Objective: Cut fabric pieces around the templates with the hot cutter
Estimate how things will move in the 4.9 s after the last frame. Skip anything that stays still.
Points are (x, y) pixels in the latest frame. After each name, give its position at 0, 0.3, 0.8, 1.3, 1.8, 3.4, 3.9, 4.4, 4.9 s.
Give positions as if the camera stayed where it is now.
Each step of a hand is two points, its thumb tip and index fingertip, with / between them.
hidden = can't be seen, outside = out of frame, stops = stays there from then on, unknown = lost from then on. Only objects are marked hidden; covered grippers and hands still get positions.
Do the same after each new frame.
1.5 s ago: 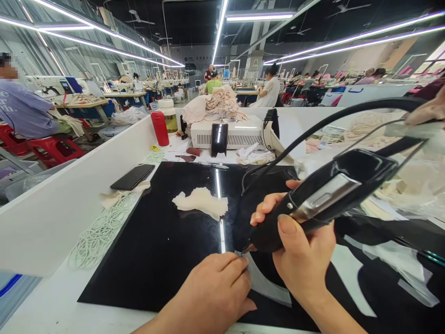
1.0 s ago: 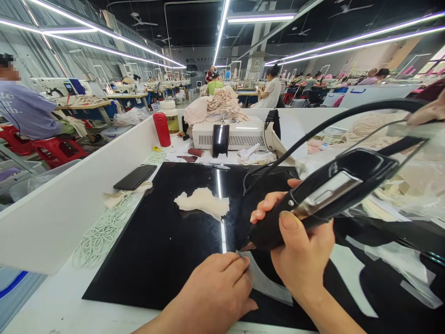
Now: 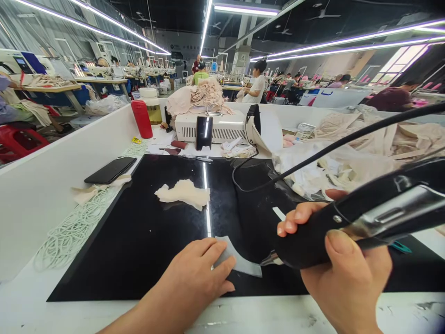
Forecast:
black hot cutter: (372, 218) (375, 220) (369, 224) (366, 221) (379, 220) hidden hidden hidden (259, 215)
translucent curved template: (231, 258) (233, 258) (233, 258) (223, 243) (223, 245) (219, 248) (218, 253) (217, 258) (214, 261)
left hand: (233, 285)/(233, 261) (234, 286)/(233, 260) (236, 286)/(232, 258) (260, 303)/(255, 273) (256, 303)/(256, 271) (259, 304)/(250, 275) unknown
right hand: (325, 224)/(328, 195) (321, 226)/(329, 201) (321, 228)/(325, 206) (315, 230)/(325, 205) (321, 230)/(332, 201) unknown

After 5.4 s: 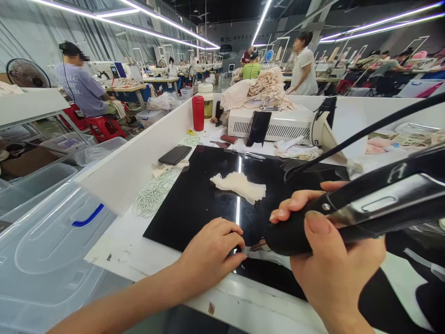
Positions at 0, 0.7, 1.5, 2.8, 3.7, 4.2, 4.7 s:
black hot cutter: (372, 204) (367, 206) (363, 210) (417, 196) (400, 198) (388, 203) (383, 203)
translucent curved template: (266, 254) (264, 257) (258, 252) (278, 251) (274, 249) (272, 253) (271, 253)
left hand: (244, 254)/(244, 252) (242, 268)/(247, 259) (240, 260)/(242, 253) (257, 257)/(280, 236) (252, 263)/(280, 238) (251, 267)/(279, 239) (249, 265)/(284, 237)
right hand: (300, 205)/(325, 188) (296, 207)/(320, 189) (300, 208)/(320, 189) (335, 193)/(364, 183) (327, 197)/(350, 183) (323, 204)/(340, 188) (313, 203)/(330, 187)

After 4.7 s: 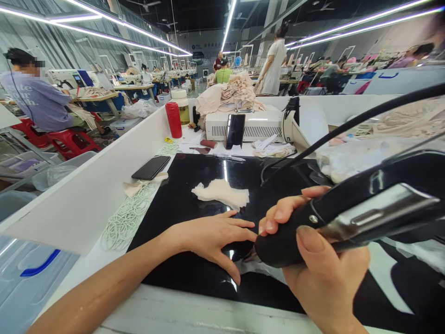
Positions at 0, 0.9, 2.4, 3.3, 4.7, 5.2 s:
black hot cutter: (362, 213) (430, 210) outside outside (421, 247) (391, 206)
translucent curved template: (261, 267) (261, 260) (263, 267) (273, 259) (258, 270) (263, 268)
left hand: (242, 285)/(272, 245) (271, 283)/(271, 245) (275, 306)/(277, 253) (265, 270)/(267, 277) (247, 268)/(262, 257) unknown
right hand: (294, 219)/(308, 195) (335, 208)/(362, 190) (393, 273)/(393, 229) (392, 223)/(435, 205) (349, 243)/(385, 238) (322, 212)/(385, 220)

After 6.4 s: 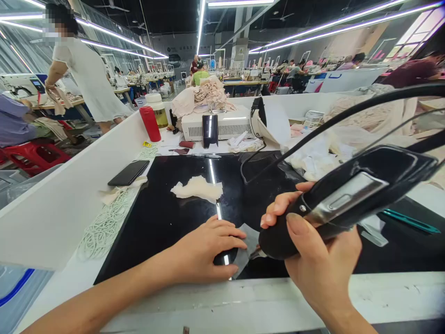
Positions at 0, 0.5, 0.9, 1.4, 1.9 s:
black hot cutter: (344, 199) (343, 201) (341, 212) (380, 191) (368, 195)
left hand: (236, 273)/(251, 253) (235, 271)/(251, 252) (236, 274)/(251, 251) (244, 276)/(244, 253) (247, 286)/(254, 253)
right hand: (284, 211)/(301, 191) (281, 212)/(299, 192) (278, 223)/(290, 200) (317, 194)/(339, 179) (303, 199)/(323, 183)

